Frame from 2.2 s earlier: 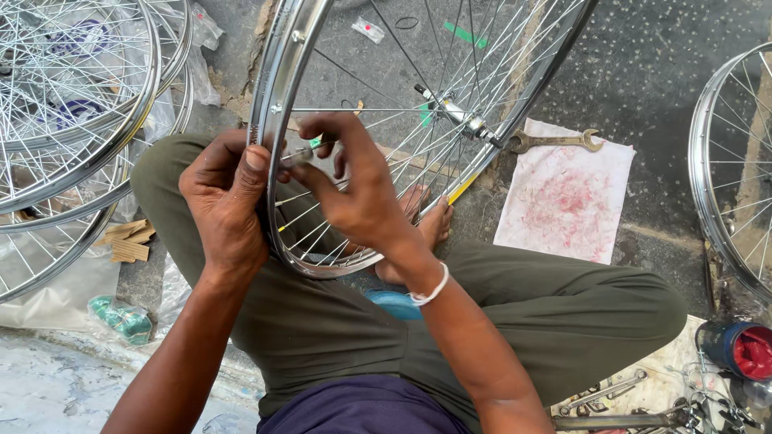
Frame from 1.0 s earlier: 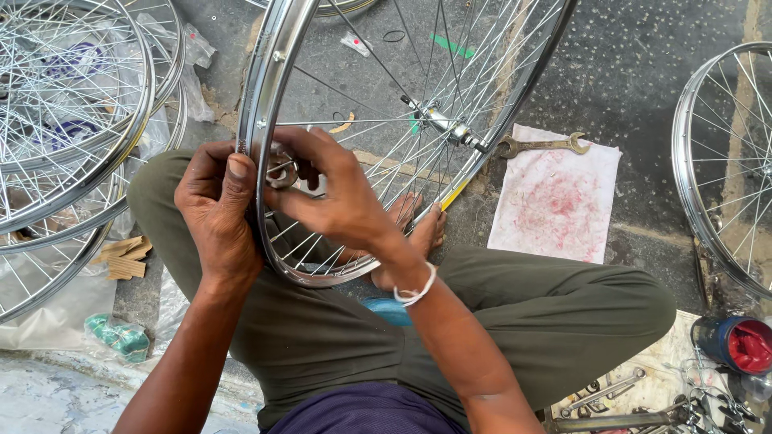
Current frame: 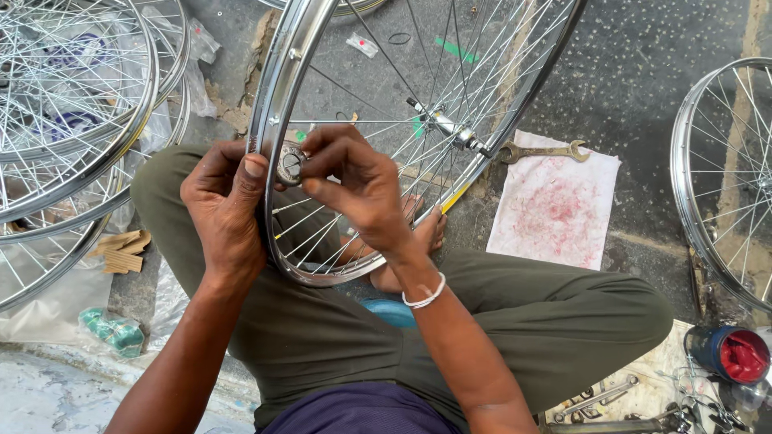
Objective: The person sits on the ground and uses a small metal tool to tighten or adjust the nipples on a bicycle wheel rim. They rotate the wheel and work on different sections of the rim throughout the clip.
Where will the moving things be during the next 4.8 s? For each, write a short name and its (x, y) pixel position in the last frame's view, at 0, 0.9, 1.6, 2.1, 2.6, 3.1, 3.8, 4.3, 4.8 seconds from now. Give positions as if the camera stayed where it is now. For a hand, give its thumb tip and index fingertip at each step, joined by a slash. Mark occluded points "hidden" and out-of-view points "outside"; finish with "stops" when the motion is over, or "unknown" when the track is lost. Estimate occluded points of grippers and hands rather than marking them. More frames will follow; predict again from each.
chrome spoked bicycle wheel: (442, 123) (416, 128) (409, 121) (416, 118) (420, 122) (416, 126) (431, 115) (442, 121) (453, 123)
small round metal spoke wrench: (289, 165) (318, 144) (280, 196) (286, 193) (283, 192) (276, 203) (287, 189) (332, 175) (307, 162)
left hand: (254, 163)/(265, 156) (242, 98)/(280, 147) (239, 190)/(255, 176) (243, 192)/(263, 184) (244, 191)/(261, 183) (246, 193)/(261, 183) (261, 166)/(253, 148) (242, 148)/(231, 140) (262, 150)/(280, 158)
right hand: (292, 185)/(291, 154) (321, 165)/(330, 142) (285, 212)/(283, 169) (294, 209)/(293, 174) (293, 217)/(293, 182) (284, 221)/(282, 190) (291, 224)/(292, 189) (311, 193)/(331, 166) (314, 183)/(312, 147)

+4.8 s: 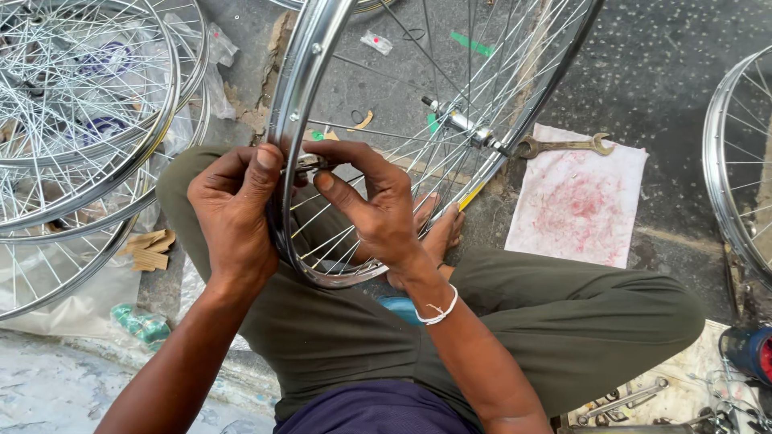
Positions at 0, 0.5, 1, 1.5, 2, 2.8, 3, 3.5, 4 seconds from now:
small round metal spoke wrench: (306, 165) (306, 160) (290, 161) (296, 151) (303, 148) (293, 158) (297, 160) (293, 159) (290, 158)
left hand: (262, 154)/(282, 162) (259, 149)/(291, 153) (246, 138)/(279, 146) (251, 137)/(278, 146) (250, 140)/(273, 142) (249, 143)/(274, 142) (250, 139)/(271, 145) (247, 142)/(269, 141) (249, 149)/(270, 144)
right hand: (314, 186)/(312, 149) (306, 182)/(318, 166) (300, 174)/(306, 151) (302, 175)/(313, 153) (302, 190)/(316, 150) (302, 192)/(311, 144) (293, 170)/(306, 131) (293, 175)/(301, 123) (293, 184)/(303, 129)

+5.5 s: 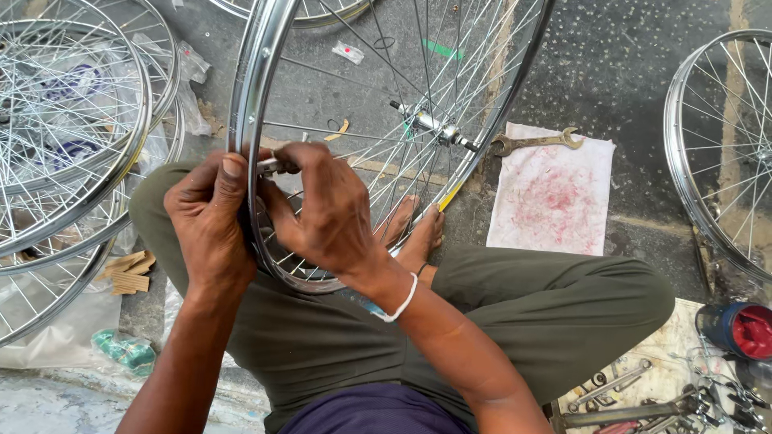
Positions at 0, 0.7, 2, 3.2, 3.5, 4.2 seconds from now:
chrome spoked bicycle wheel: (428, 123) (395, 123) (367, 132) (368, 127) (370, 126) (410, 119)
small round metal spoke wrench: (269, 166) (276, 208) (258, 229) (269, 215) (259, 228) (258, 194)
left hand: (236, 167)/(254, 157) (228, 203)/(262, 215) (227, 222)/(248, 216) (228, 224)/(252, 214) (229, 225)/(250, 216) (218, 196)/(239, 207)
right hand: (267, 189)/(282, 161) (291, 230)/(292, 191) (257, 246)/(255, 213) (273, 237)/(272, 209) (267, 250)/(266, 228) (277, 218)/(264, 174)

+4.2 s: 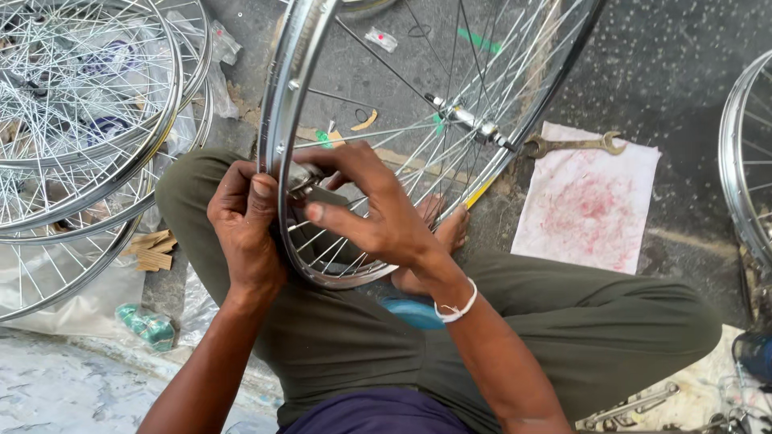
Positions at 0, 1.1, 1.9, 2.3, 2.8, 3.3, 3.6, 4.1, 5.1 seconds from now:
chrome spoked bicycle wheel: (463, 118) (466, 124) (460, 132) (464, 130) (464, 132) (416, 137) (427, 127) (422, 128) (445, 124)
small round metal spoke wrench: (302, 180) (310, 186) (307, 187) (309, 183) (318, 190) (328, 174) (314, 205) (295, 192) (307, 195)
left hand: (262, 177)/(278, 190) (270, 184)/(282, 176) (271, 181)/(284, 172) (275, 182)/(291, 182) (285, 190)/(300, 181) (263, 136)/(288, 167) (269, 191)/(287, 214) (255, 189)/(273, 187) (269, 194)/(284, 188)
right hand: (318, 205)/(310, 160) (317, 205)/(313, 166) (308, 201)/(308, 157) (315, 209)/(312, 165) (309, 203)/(310, 169) (322, 186)/(333, 163) (323, 213)/(318, 179) (298, 207)/(293, 172) (317, 212)/(313, 173)

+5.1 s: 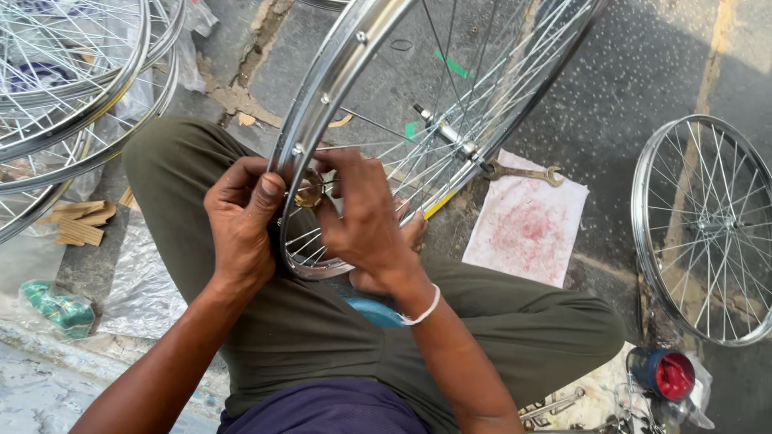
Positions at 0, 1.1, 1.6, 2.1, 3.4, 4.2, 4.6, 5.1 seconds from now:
chrome spoked bicycle wheel: (449, 135) (446, 137) (450, 146) (479, 144) (470, 144) (467, 155) (471, 154) (449, 161)
small round metal spoke wrench: (309, 189) (309, 192) (350, 184) (335, 165) (329, 169) (321, 175) (325, 176) (357, 184)
left hand: (272, 185)/(283, 180) (274, 192)/(284, 183) (274, 163)/(287, 175) (289, 155)/(298, 158) (284, 154)/(296, 152) (289, 157)/(293, 162) (292, 162)/(296, 159) (273, 104)/(295, 149)
right hand: (317, 207)/(318, 169) (306, 215)/(315, 188) (334, 201)/(353, 174) (340, 192)/(351, 144) (326, 184)/(341, 138) (316, 195)/(328, 150) (321, 200)/(326, 167) (338, 194)/(368, 176)

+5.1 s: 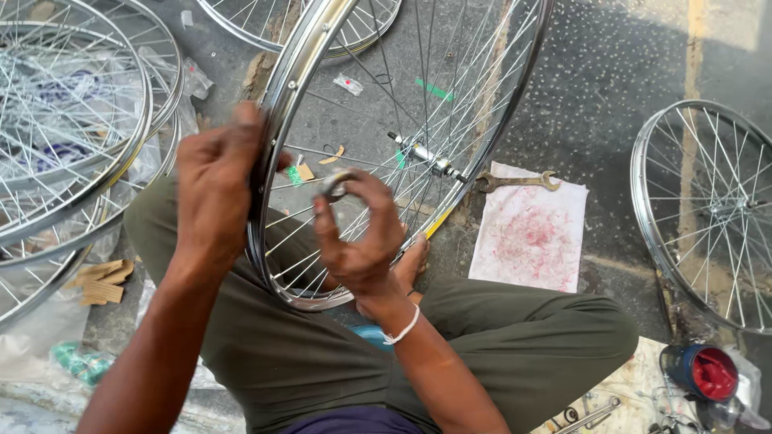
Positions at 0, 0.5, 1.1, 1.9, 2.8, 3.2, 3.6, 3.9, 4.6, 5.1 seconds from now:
chrome spoked bicycle wheel: (425, 154) (429, 141) (428, 147) (428, 144) (432, 144) (440, 146) (447, 149) (435, 134) (425, 114) (425, 114)
small round metal spoke wrench: (338, 186) (293, 214) (292, 218) (294, 218) (297, 213) (306, 213) hidden hidden hidden hidden
left hand: (245, 116)/(275, 157) (261, 199)/(273, 207) (259, 207)/(275, 203) (257, 210)/(274, 205) (266, 215)/(290, 210) (258, 199)/(282, 200) (275, 174)/(288, 180) (268, 170)/(290, 156) (260, 151)/(252, 152) (237, 208)/(226, 202)
right hand: (321, 197)/(348, 177) (304, 234)/(301, 203) (295, 236)/(300, 194) (300, 240)/(301, 197) (296, 233)/(305, 217) (296, 235)/(312, 215) (340, 175)/(340, 164) (433, 163)/(436, 155) (420, 236)/(422, 232) (422, 240)/(425, 234)

